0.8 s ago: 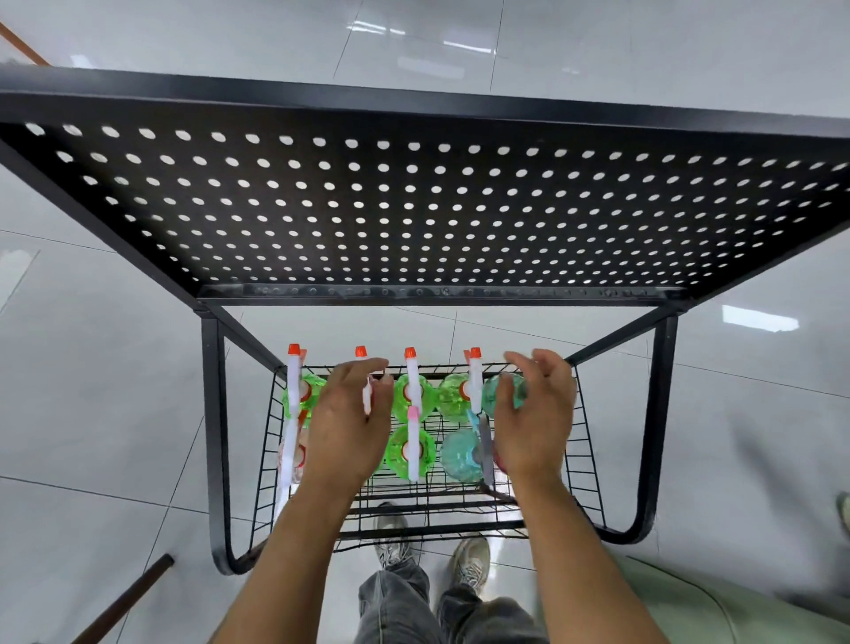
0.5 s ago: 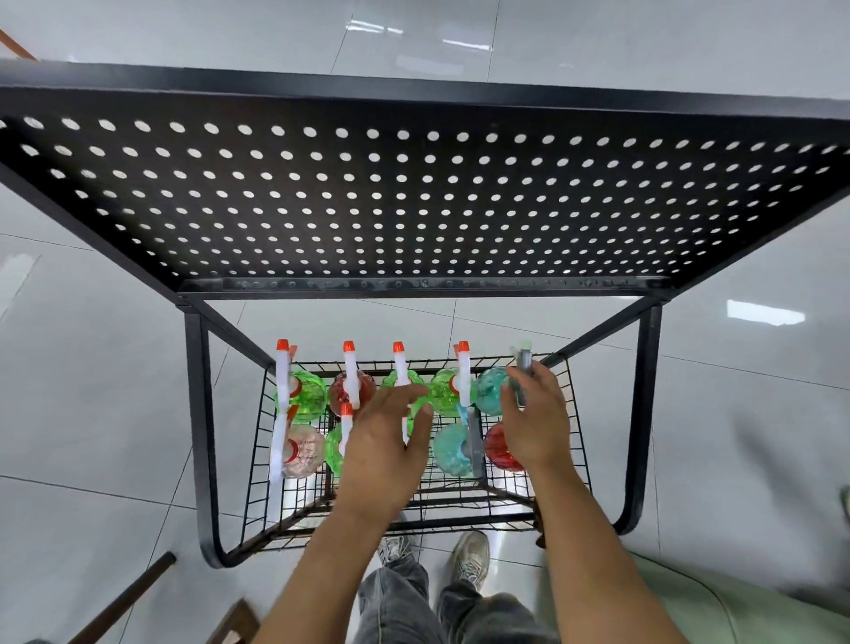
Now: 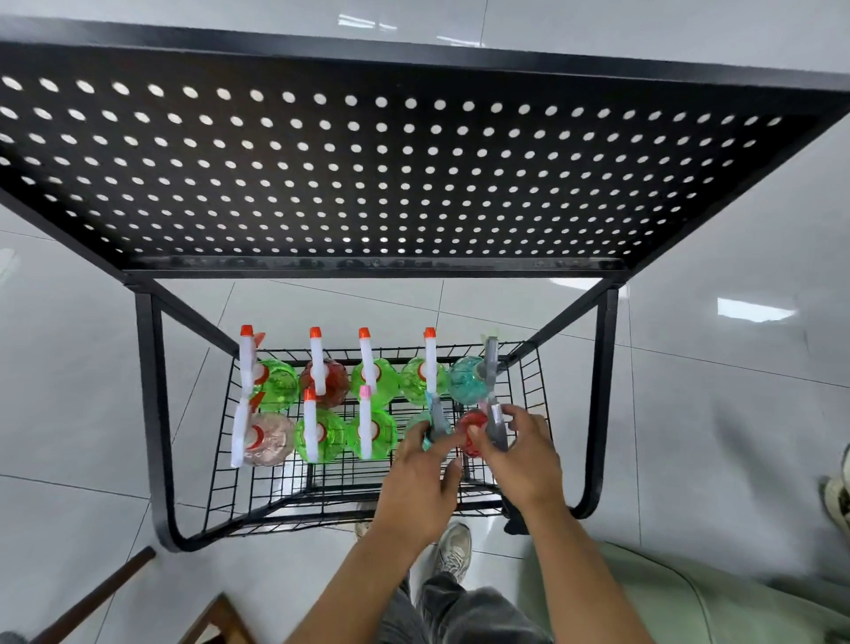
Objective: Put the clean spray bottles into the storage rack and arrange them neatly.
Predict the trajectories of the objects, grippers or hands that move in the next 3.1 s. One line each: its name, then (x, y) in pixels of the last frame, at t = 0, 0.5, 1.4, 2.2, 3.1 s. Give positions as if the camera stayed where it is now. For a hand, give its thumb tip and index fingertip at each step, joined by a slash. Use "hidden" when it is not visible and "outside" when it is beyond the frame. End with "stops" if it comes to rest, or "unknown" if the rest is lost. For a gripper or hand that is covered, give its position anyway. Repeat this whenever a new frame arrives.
left hand: (456, 457)/(468, 431) (453, 451)/(457, 418) (464, 459)/(448, 412) (466, 464)/(449, 411) (412, 459)/(403, 421)
right hand: (474, 426)/(501, 409) (486, 420)/(494, 428) (489, 427)/(498, 432) (489, 428)/(502, 426) (438, 415)/(454, 400)

